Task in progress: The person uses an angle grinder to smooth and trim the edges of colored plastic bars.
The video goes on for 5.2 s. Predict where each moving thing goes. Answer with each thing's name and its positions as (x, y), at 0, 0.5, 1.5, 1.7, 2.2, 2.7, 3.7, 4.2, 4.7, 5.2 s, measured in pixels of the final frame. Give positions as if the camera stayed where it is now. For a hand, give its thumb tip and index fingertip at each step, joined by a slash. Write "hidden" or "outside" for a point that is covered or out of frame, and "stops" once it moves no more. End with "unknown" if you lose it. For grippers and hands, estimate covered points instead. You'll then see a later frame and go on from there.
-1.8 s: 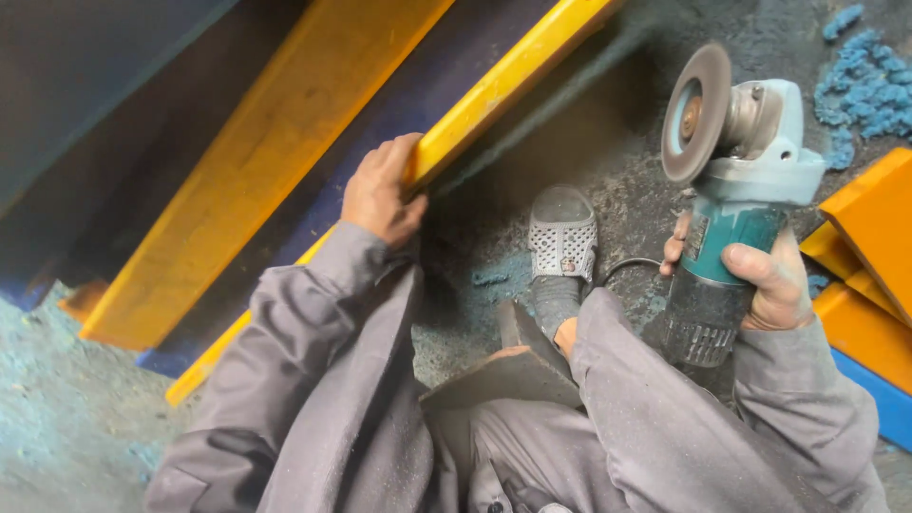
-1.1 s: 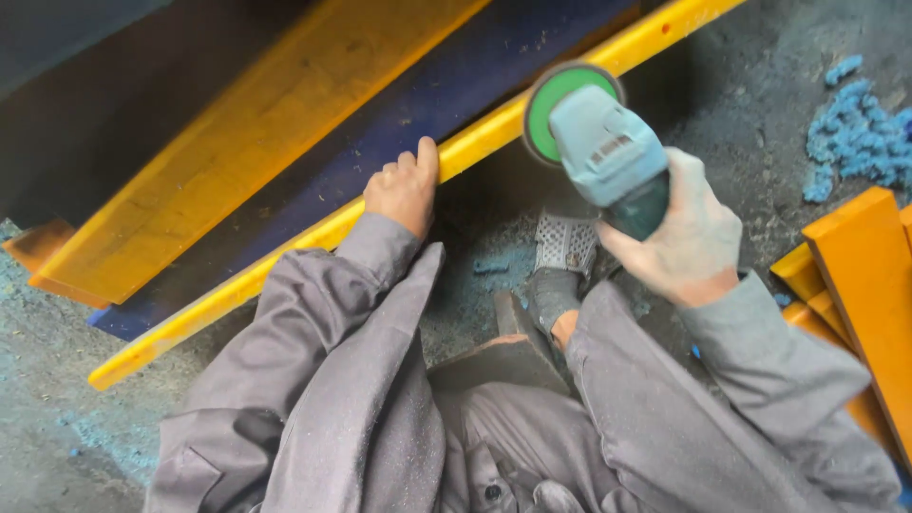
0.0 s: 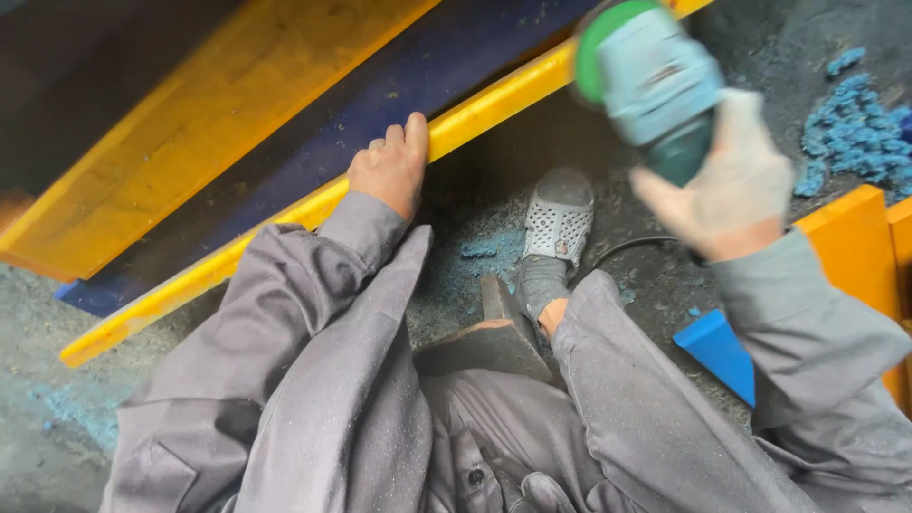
teal angle grinder: (667, 107) (796, 54) (761, 3) (592, 80) (830, 41) (611, 75) (874, 177) (885, 204) (837, 200) (582, 199)
long yellow plastic bar: (450, 131) (440, 133) (446, 127) (440, 121) (444, 118) (443, 130) (474, 106) (471, 121) (573, 127) (523, 141)
left hand: (406, 163)/(411, 134) (401, 166)/(405, 137) (405, 175)/(402, 148) (406, 170)/(402, 147) (406, 179)/(400, 151) (410, 168)/(408, 145) (422, 182)/(412, 137) (387, 220)/(378, 190) (488, 182)/(503, 152) (419, 199)/(413, 185)
right hand: (644, 168)/(717, 107) (750, 96)/(817, 42) (720, 76)/(809, 3) (610, 148)/(655, 59) outside (621, 147)/(673, 61) (812, 208)/(907, 166) (814, 239)/outside (761, 239)/(870, 201) (591, 250)/(637, 172)

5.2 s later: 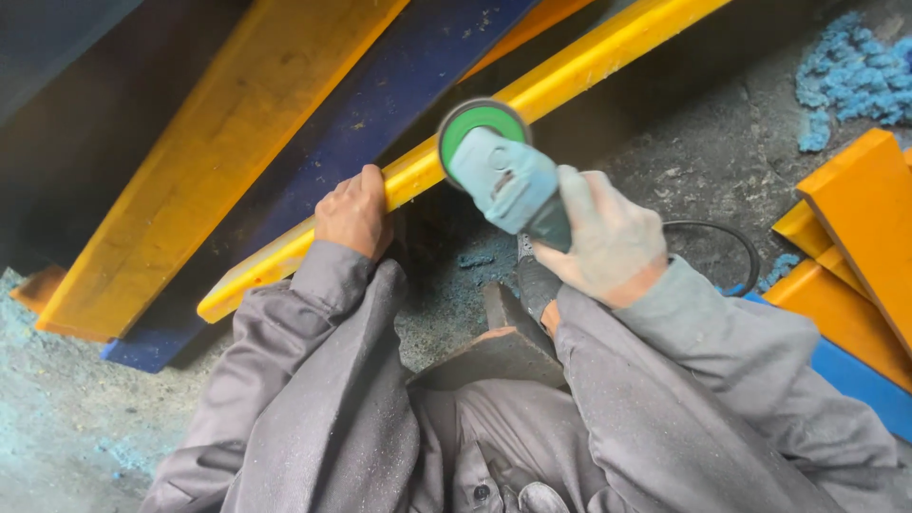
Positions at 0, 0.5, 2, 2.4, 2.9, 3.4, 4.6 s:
teal angle grinder: (522, 194) (861, 26) (495, 149) (495, 140) (494, 130) hidden (781, 73)
long yellow plastic bar: (477, 143) (484, 128) (440, 120) (442, 116) (447, 75) (445, 84) (514, 42)
left hand: (384, 205)/(375, 191) (388, 208)/(376, 190) (386, 202)/(363, 179) (382, 202)/(360, 186) (384, 194)/(360, 179) (378, 208)/(353, 194) (189, 222)/(175, 208)
right hand: (537, 242)/(566, 165) (824, 72)/(905, 14) (526, 202)/(547, 117) (742, 3)/outside (530, 176)/(532, 89) unknown

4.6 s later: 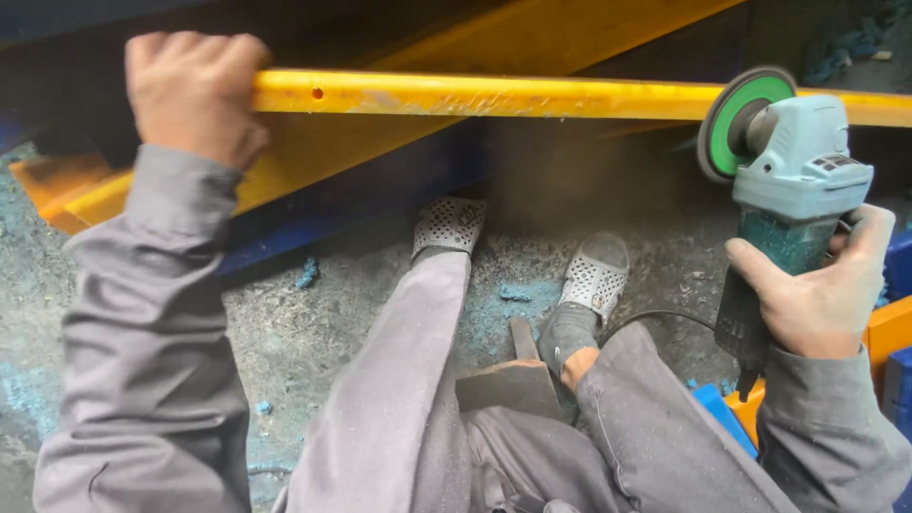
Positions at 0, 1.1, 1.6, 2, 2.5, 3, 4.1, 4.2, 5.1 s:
teal angle grinder: (791, 207) (731, 179) (435, 166) (709, 190) (489, 161) (686, 186) (317, 157) (359, 171) (362, 143)
long yellow plastic bar: (613, 98) (576, 103) (560, 142) (544, 89) (609, 103) (575, 87) (574, 106) (557, 129) (558, 146)
left hand: (252, 99)/(257, 76) (337, 107)/(299, 78) (334, 117)/(307, 81) (334, 116)/(323, 86) (342, 116)/(315, 93) (342, 107)/(320, 97) (356, 103)/(338, 60) (351, 105)/(325, 56) (356, 101)/(323, 53)
right hand: (735, 248)/(827, 219) (675, 217)/(769, 193) (428, 219)/(466, 160) (652, 225)/(740, 197) (472, 214)/(517, 156) (629, 224)/(720, 199) (331, 209)/(341, 162) (361, 224)/(378, 175) (365, 195)/(385, 153)

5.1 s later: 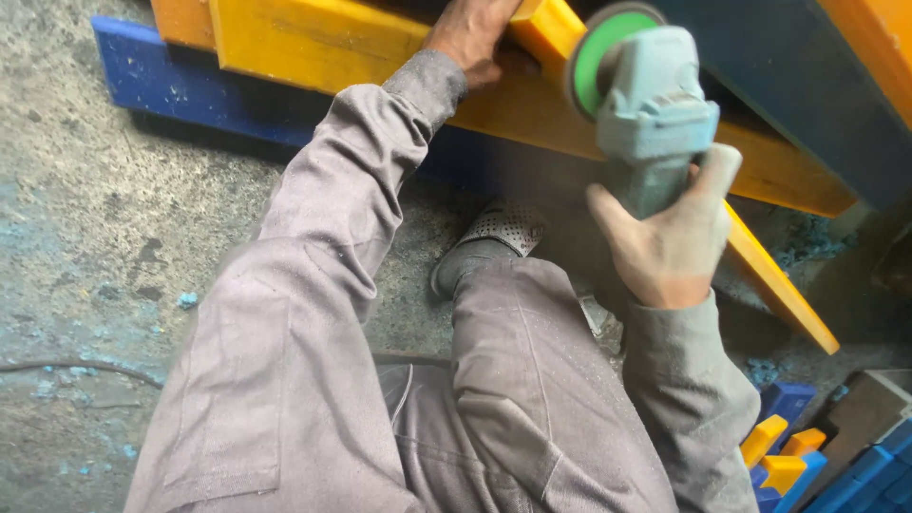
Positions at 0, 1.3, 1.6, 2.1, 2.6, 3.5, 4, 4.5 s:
teal angle grinder: (656, 143) (626, 123) (688, 181) (753, 324) (710, 322) (641, 319) (644, 310) (616, 303)
long yellow plastic bar: (720, 217) (669, 164) (722, 180) (701, 186) (670, 175) (589, 128) (586, 133) (600, 121)
left hand: (513, 64)/outside (498, 54)/outside (536, 51)/outside (546, 8)/outside (548, 25)/outside outside outside outside
right hand: (601, 189)/(686, 168) (606, 188)/(690, 149) (660, 227)/(737, 207) (745, 332)/(778, 343) unknown

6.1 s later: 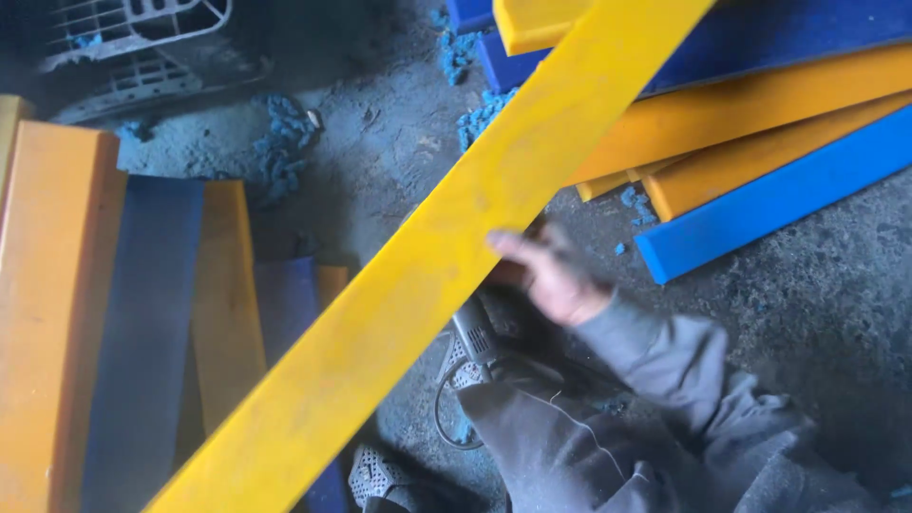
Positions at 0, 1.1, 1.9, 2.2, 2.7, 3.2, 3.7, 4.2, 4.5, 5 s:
teal angle grinder: (473, 331) (473, 331) (427, 291) (430, 289) (436, 295) (430, 301) (424, 312) (390, 267) (416, 265) (386, 299)
long blue plastic bar: (306, 413) (306, 413) (306, 413) (301, 437) (308, 448) (303, 482) (314, 455) (298, 498) (293, 488) (293, 492)
left hand: (101, 444)/(106, 411) outside outside outside outside outside (324, 478)/(304, 473) outside outside outside
right hand: (497, 239)/(482, 205) (514, 316)/(524, 320) (455, 316)/(458, 302) (446, 323)/(445, 309) (440, 320)/(436, 300) (427, 309)/(425, 310) (426, 324)/(416, 326) (396, 294)/(388, 242) (413, 299)/(407, 260) (411, 330)/(393, 266)

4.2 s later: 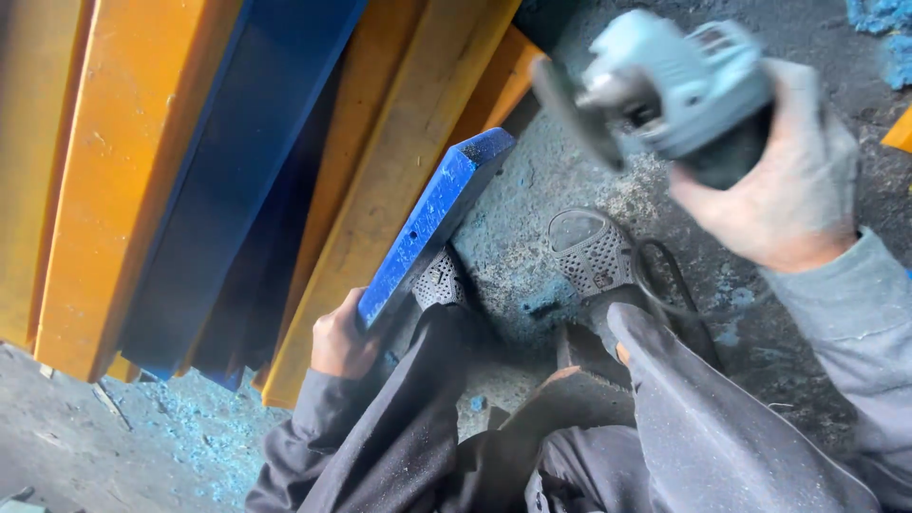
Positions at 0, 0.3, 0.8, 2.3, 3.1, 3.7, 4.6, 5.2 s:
teal angle grinder: (705, 107) (736, 126) (669, 149) (622, 145) (649, 143) (670, 148) (732, 178) (767, 256)
long blue plastic bar: (399, 271) (402, 266) (400, 272) (396, 281) (405, 288) (413, 282) (422, 269) (462, 203)
left hand: (392, 312)/(374, 290) (384, 307)/(368, 284) (384, 309)/(368, 283) (367, 326)/(356, 294) (368, 335)/(362, 298) (377, 333)/(371, 295) (409, 311)/(396, 282) (451, 235)/(437, 214)
right hand: (675, 154)/(765, 71) (689, 180)/(728, 110) (658, 226)/(732, 120) (640, 216)/(668, 114) (661, 214)/(701, 117) (676, 218)/(723, 126) (696, 236)/(769, 158) (764, 307)/(769, 215)

